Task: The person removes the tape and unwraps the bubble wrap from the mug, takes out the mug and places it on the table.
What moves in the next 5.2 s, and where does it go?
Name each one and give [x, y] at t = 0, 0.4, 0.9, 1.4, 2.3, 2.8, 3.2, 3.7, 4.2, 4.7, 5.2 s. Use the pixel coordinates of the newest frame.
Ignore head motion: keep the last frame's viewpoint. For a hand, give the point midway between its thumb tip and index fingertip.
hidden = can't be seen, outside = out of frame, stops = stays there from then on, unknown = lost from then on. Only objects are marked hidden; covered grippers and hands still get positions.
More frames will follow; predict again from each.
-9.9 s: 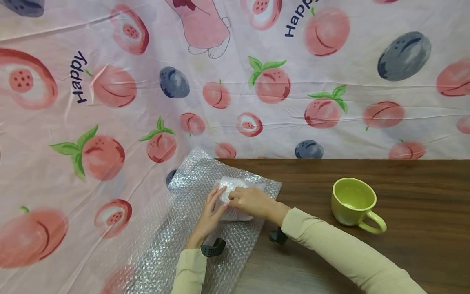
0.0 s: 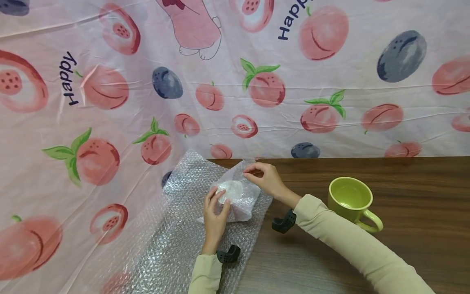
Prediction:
right hand: [236, 173] [228, 189] [228, 190] [228, 191] [228, 189] [229, 188] [229, 190] [227, 191] [230, 192] [231, 203] [230, 206]

